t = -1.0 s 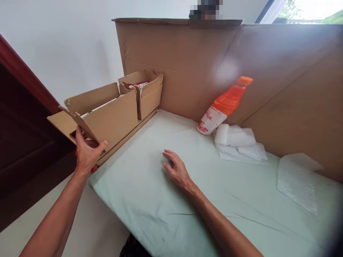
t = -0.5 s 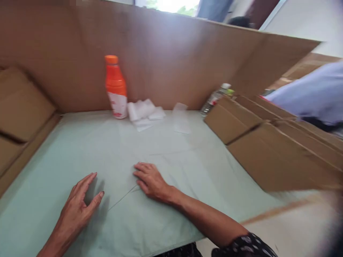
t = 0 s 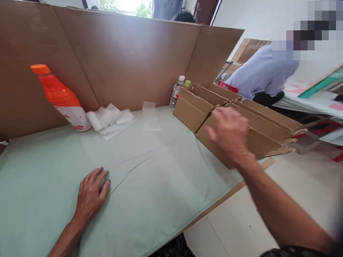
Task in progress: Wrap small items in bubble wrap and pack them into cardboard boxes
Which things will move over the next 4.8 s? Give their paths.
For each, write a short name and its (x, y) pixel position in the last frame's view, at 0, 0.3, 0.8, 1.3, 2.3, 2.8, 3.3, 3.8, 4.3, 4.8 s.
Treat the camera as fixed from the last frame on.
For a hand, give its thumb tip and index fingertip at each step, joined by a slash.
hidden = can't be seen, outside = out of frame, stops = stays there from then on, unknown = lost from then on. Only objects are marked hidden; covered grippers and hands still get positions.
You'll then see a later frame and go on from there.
cardboard box of purple-and-white tissue packs: (236, 144) (225, 144) (115, 172) (92, 156) (77, 151) (78, 132) (77, 134) (77, 134) (92, 127) (65, 127)
bubble wrap sheet: (151, 116) (151, 116) (151, 116) (151, 116) (151, 116) (151, 116) (149, 169) (106, 189) (106, 189) (103, 187)
left hand: (106, 181)/(107, 173) (104, 180)/(106, 172) (84, 214)/(79, 191) (74, 189)/(70, 182) (69, 180)/(63, 179) (71, 161)/(59, 154) (128, 181)/(135, 171) (60, 173)/(52, 162) (83, 160)/(73, 148) (88, 200)/(99, 195)
right hand: (203, 125)/(208, 115) (220, 135)/(233, 138) (142, 155)/(141, 151) (129, 150)/(125, 154) (125, 164)/(123, 157) (127, 140)/(125, 134) (154, 147)/(156, 147) (134, 156)/(133, 151) (120, 139)/(124, 135) (108, 192)/(96, 188)

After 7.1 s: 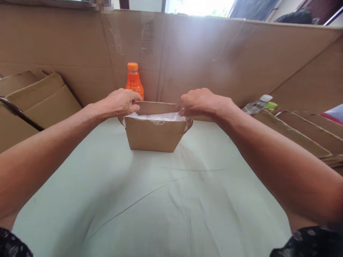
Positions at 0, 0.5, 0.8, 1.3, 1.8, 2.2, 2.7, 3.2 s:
cardboard box of purple-and-white tissue packs: (155, 130) (155, 130) (157, 131) (79, 149) (66, 113) (59, 109) (83, 114) (83, 114)
bubble wrap sheet: (156, 117) (156, 117) (52, 102) (52, 102) (52, 102) (52, 102) hidden hidden
left hand: (133, 109)/(140, 104) (128, 103)/(129, 103) (138, 135)/(134, 124) (99, 202)/(82, 182) (92, 144)/(82, 134) (94, 142)/(86, 134) (94, 150)/(86, 137) (137, 176)/(137, 165)
right hand: (180, 115)/(179, 113) (189, 114)/(184, 118) (177, 139)/(179, 132) (122, 141)/(121, 127) (94, 144)/(99, 130) (92, 139)/(93, 126) (103, 166)/(103, 155) (241, 162)/(240, 150)

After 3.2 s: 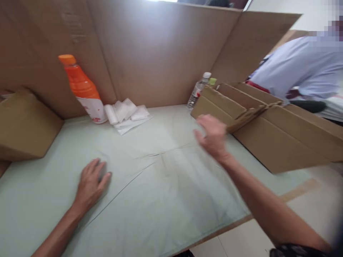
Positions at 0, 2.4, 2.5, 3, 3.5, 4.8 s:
cardboard box of red snack packets: (220, 109) (79, 162) (79, 161) (80, 144) (89, 122) (81, 124)
bubble wrap strip: (115, 113) (115, 113) (115, 113) (115, 113) (115, 113) (140, 171)
left hand: (109, 174)/(108, 164) (72, 191)/(63, 188) (73, 190)/(64, 188) (76, 170)/(65, 167) (83, 145)/(72, 139) (130, 217)/(133, 188)
right hand: (193, 132)/(191, 122) (164, 155)/(164, 152) (160, 163)/(159, 160) (114, 150)/(113, 139) (128, 130)/(127, 121) (146, 147)/(144, 138)

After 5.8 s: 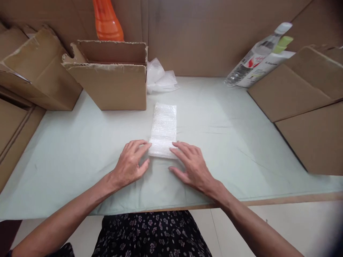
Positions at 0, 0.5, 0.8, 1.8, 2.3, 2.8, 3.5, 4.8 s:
cardboard box of red snack packets: (113, 77) (113, 77) (113, 77) (113, 77) (120, 82) (124, 118) (34, 130) (34, 130)
bubble wrap strip: (163, 132) (164, 144) (165, 149) (160, 160) (173, 151) (118, 94) (105, 114) hidden
left hand: (147, 156)/(153, 144) (151, 160)/(156, 154) (152, 171)/(161, 160) (141, 147)/(144, 135) (102, 89)/(109, 89) (85, 138)/(93, 133) (76, 129)/(63, 110) (52, 177)/(24, 172)
right hand: (172, 160)/(169, 148) (172, 171)/(168, 160) (174, 168)/(167, 166) (165, 158)/(165, 154) (178, 147)/(178, 145) (133, 94)/(138, 91) (119, 100)/(102, 98) (71, 147)/(64, 128)

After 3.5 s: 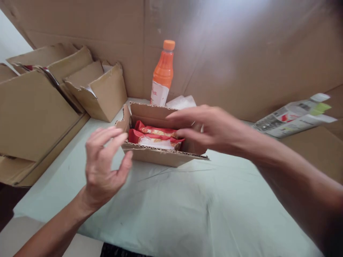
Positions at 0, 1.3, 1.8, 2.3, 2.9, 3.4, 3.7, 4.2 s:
cardboard box of red and orange snack bags: (316, 146) (316, 146) (316, 146) (316, 146) (305, 167) (199, 171) (158, 139) (151, 139)
left hand: (132, 152)/(138, 139) (84, 187)/(62, 174) (99, 190)/(94, 175) (151, 201)/(157, 190) (159, 196)/(158, 181) (172, 193)/(163, 177) (145, 161)/(137, 151) (142, 158)/(133, 150)
right hand: (173, 135)/(158, 129) (103, 158)/(102, 138) (103, 182)/(100, 172) (325, 152)/(329, 149) outside/(336, 192) (254, 194)/(232, 190) (202, 167)/(191, 158) (192, 103)/(193, 102)

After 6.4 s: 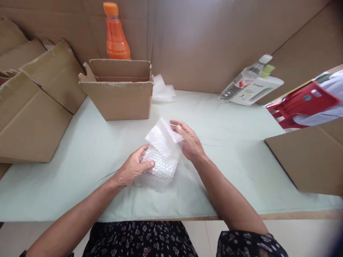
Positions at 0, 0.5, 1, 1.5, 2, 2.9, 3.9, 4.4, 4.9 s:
cardboard box of red and orange snack bags: (121, 91) (121, 91) (121, 91) (121, 91) (121, 91) (121, 91) (126, 90) (123, 131) (126, 128)
bubble wrap strip: (162, 151) (151, 171) (151, 163) (156, 141) (152, 148) (152, 154) (167, 158) (176, 102) (122, 141)
left hand: (158, 160)/(153, 145) (144, 168)/(137, 148) (137, 180)/(143, 171) (136, 175)/(142, 162) (144, 167)/(147, 168) (143, 158)/(143, 149) (113, 94)/(120, 92) (97, 159)/(111, 154) (82, 153)/(80, 139)
right hand: (178, 124)/(172, 123) (154, 134)/(150, 133) (171, 180)/(162, 162) (171, 150)/(180, 131) (160, 166)/(153, 162) (155, 169)/(151, 162) (170, 154)/(172, 156) (162, 101)/(171, 94) (124, 138)/(122, 139)

